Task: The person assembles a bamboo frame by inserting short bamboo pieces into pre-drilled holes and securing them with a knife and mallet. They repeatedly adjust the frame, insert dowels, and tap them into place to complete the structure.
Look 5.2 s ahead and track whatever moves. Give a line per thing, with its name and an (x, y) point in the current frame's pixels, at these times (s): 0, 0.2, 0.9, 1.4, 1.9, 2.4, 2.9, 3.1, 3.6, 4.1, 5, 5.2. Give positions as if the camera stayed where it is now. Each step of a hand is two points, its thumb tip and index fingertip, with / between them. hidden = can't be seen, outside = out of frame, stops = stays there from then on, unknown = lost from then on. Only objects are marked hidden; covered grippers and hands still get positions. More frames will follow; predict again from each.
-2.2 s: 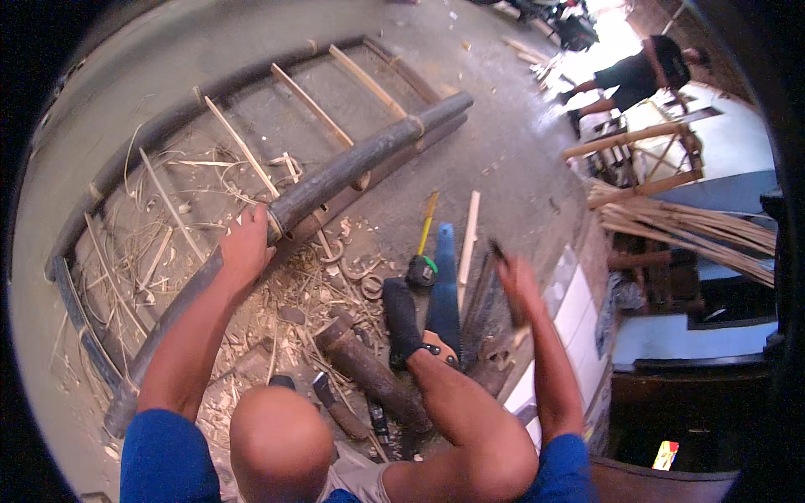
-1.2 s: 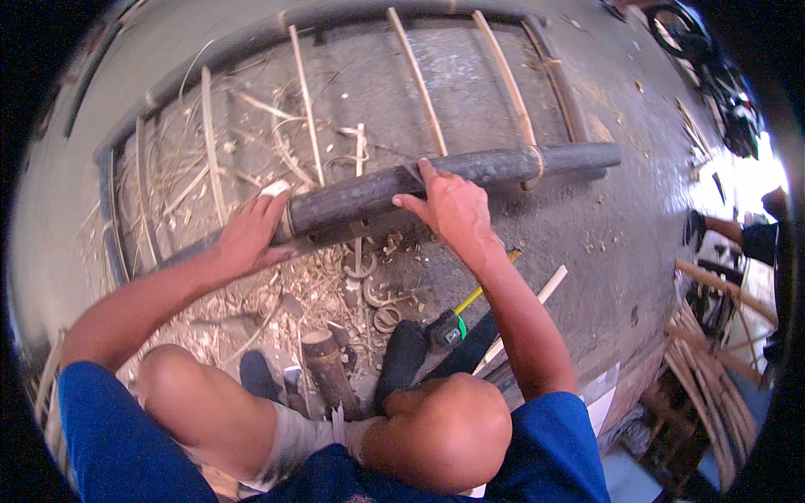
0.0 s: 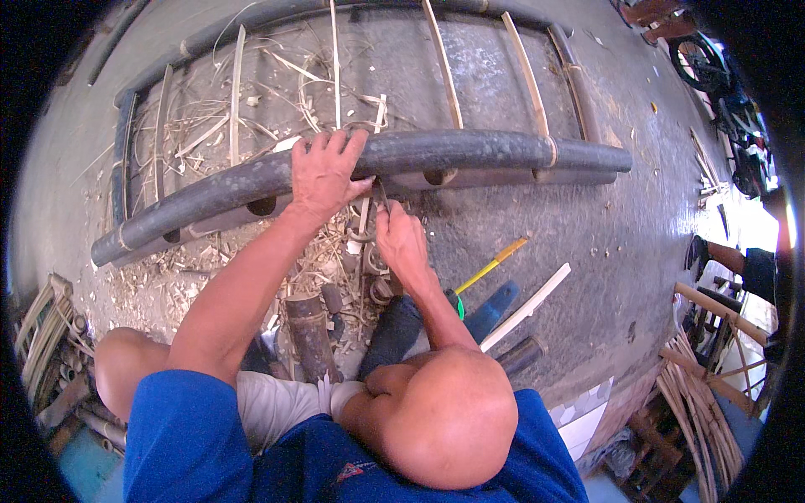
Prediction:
long dark bamboo pole: (335, 160) (336, 159) (338, 160) (347, 159) (358, 159) (347, 156) (340, 159) (338, 160) (339, 160) (336, 163) (363, 157) (371, 152)
carving knife: (385, 204) (385, 201) (384, 200) (477, 137) (489, 148) (490, 148) (440, 195) (439, 193) (437, 193) (441, 194) (560, 148) (554, 149)
left hand: (366, 181)/(363, 131) (364, 183)/(362, 132) (362, 183)/(363, 134) (358, 184)/(361, 135) (363, 182)/(357, 129) (424, 173)/(429, 124) (419, 175)/(428, 125) (417, 175)/(429, 125) (417, 174)/(428, 125) (413, 179)/(428, 128) (405, 172)/(420, 124) (405, 175)/(415, 122)
right hand: (382, 208)/(386, 212) (382, 207)/(385, 210) (380, 204)/(384, 206) (456, 158)/(460, 149) (473, 147)/(491, 134) (477, 149)/(494, 136) (439, 200)/(440, 202) (435, 196)/(438, 199) (433, 194)/(435, 198) (437, 196)/(439, 200) (552, 144)/(563, 138) (547, 145)/(556, 138)

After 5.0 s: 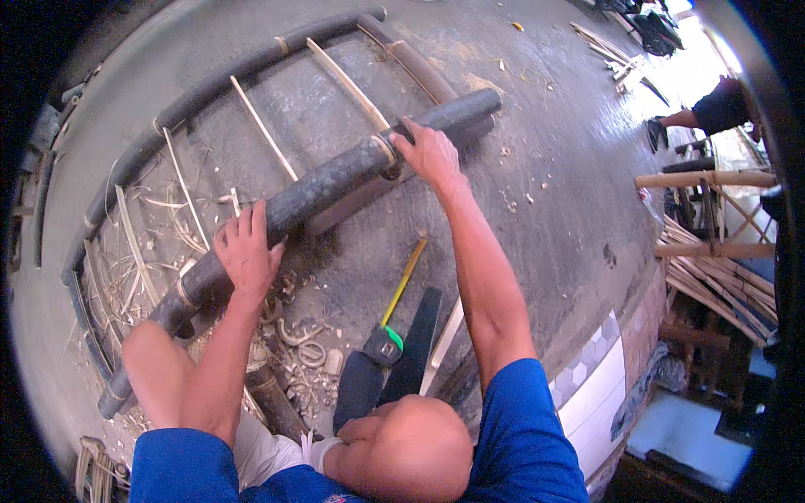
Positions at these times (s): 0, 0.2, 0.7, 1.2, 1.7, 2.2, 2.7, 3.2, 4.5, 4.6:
long dark bamboo pole: (229, 258) (227, 254) (249, 236) (254, 233) (260, 227) (255, 228) (259, 228) (260, 226) (244, 217) (244, 218)
carving knife: (406, 133) (401, 138) (395, 144) (393, 201) (389, 201) (437, 167) (411, 182) (409, 183) (408, 155) (408, 156)
left hand: (277, 246)/(259, 202) (277, 249)/(254, 204) (367, 190)/(356, 143) (364, 189)/(354, 145) (361, 193)/(355, 144) (362, 189)/(352, 145) (358, 192)/(352, 144) (358, 192)/(353, 143) (358, 168)/(341, 145) (357, 169)/(340, 146)
right hand: (391, 136)/(407, 120) (387, 141)/(400, 125) (386, 145)/(397, 132) (393, 207)/(398, 211) (386, 206)/(393, 212) (428, 164)/(431, 171) (410, 185)/(415, 192) (408, 186)/(414, 193) (404, 158)/(411, 166) (404, 159)/(412, 168)

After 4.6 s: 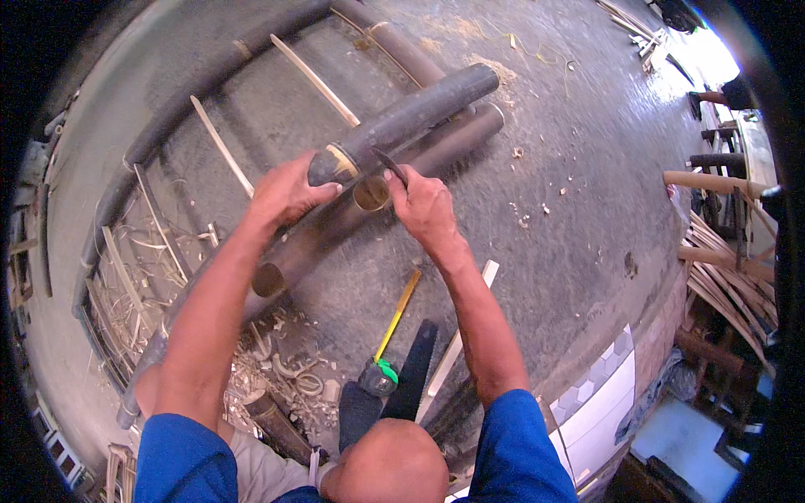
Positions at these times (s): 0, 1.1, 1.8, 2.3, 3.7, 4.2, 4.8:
long dark bamboo pole: (220, 264) (220, 259) (219, 262) (202, 288) (207, 277) (204, 281) (198, 287)
carving knife: (395, 170) (369, 190) (369, 161) (369, 138) (310, 277) (274, 244) (231, 290)
left hand: (335, 192)/(317, 161) (336, 190)/(322, 159) (341, 190)/(324, 158) (203, 275)/(179, 242) (224, 287)/(198, 252) (230, 290)/(201, 253) (220, 295)/(196, 265)
right hand: (390, 176)/(401, 183) (357, 192)/(365, 192) (358, 166)/(367, 147) (358, 144)/(369, 131) (303, 285)/(320, 285) (262, 254)/(276, 247) (230, 302)/(242, 296)

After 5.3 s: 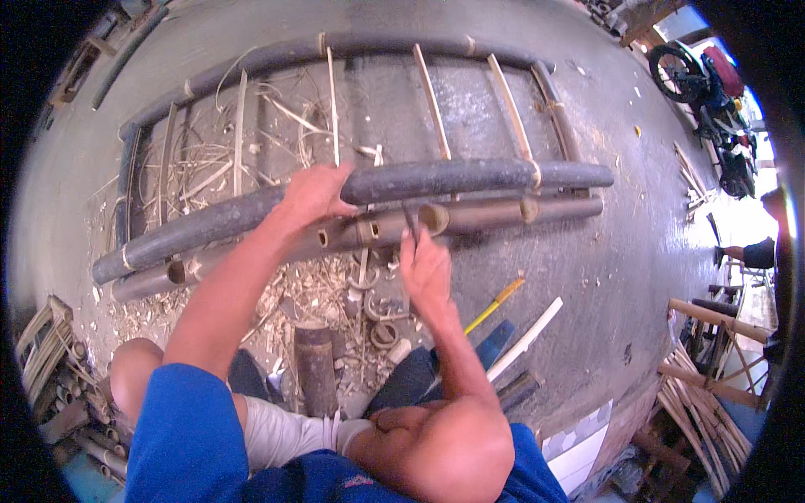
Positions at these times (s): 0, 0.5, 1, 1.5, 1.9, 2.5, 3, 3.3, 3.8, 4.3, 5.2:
carving knife: (414, 226) (427, 179) (380, 217) (340, 218) (339, 218) (352, 238) (293, 243) (278, 229) (288, 257) (284, 232) (289, 234)
left hand: (352, 216)/(347, 171) (218, 247)/(223, 193) (222, 243)/(221, 201) (221, 243)/(220, 200) (219, 244)/(220, 199) (222, 243)/(223, 203) (226, 243)/(224, 202) stops
right hand: (401, 237)/(407, 229) (420, 183)/(428, 169) (366, 224)/(380, 227) (330, 224)/(341, 228) (329, 222)/(340, 225) (340, 242)/(354, 255) (285, 251)/(298, 256) (268, 235)/(283, 237) (278, 263)/(295, 267) (271, 231)/(287, 239) (278, 240)/(298, 244)

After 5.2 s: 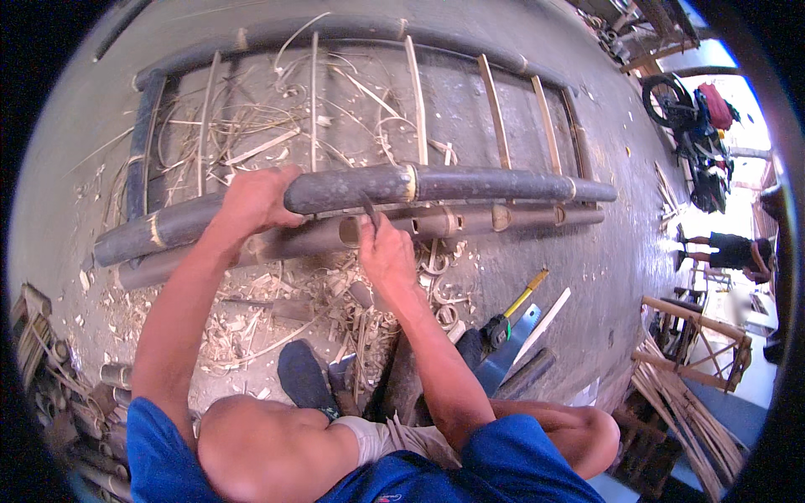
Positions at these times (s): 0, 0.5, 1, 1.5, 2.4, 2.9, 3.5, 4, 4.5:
long dark bamboo pole: (434, 182) (434, 180) (427, 187) (427, 181) (415, 180) (413, 180) (411, 179) (430, 183) (445, 213)
carving knife: (372, 216) (400, 165) (401, 167) (251, 231) (247, 233) (205, 240) (223, 264) (360, 317) (364, 324)
left hand: (297, 221)/(295, 177) (311, 219)/(302, 180) (181, 245)/(168, 189) (177, 247)/(171, 203) (178, 247)/(172, 205) (183, 246)/(172, 203) (181, 246)/(174, 204) (180, 252)/(170, 208) (208, 316)/(188, 270)
right hand: (365, 222)/(375, 227) (397, 171)/(407, 184) (401, 171)/(409, 186) (259, 241)/(272, 236) (259, 248)/(270, 245) (222, 251)/(233, 247) (232, 271)/(247, 267) (353, 330)/(366, 314) (419, 220)/(396, 222)

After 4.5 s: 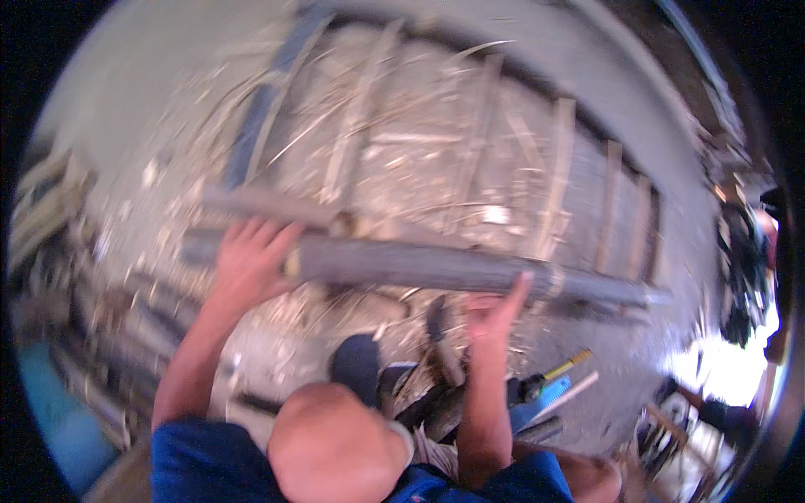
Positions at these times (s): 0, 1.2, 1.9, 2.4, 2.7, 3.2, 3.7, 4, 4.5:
long dark bamboo pole: (563, 283) (566, 283) (564, 297) (517, 304) (543, 329) (561, 364) (629, 427) hidden hidden
left hand: (294, 279)/(296, 225) (280, 301)/(284, 252) (299, 284)/(295, 244) (300, 265)/(304, 223) (285, 291)/(287, 241) (186, 335)/(171, 284) (197, 324)/(167, 297) (391, 419)/(422, 333) (55, 354)/(33, 237)
right hand: (529, 274)/(502, 263) (514, 282)/(494, 275) (513, 313)/(502, 302) (593, 396)/(583, 360) (694, 439)/(688, 414) (520, 361)/(493, 335) (601, 411)/(594, 372) unknown

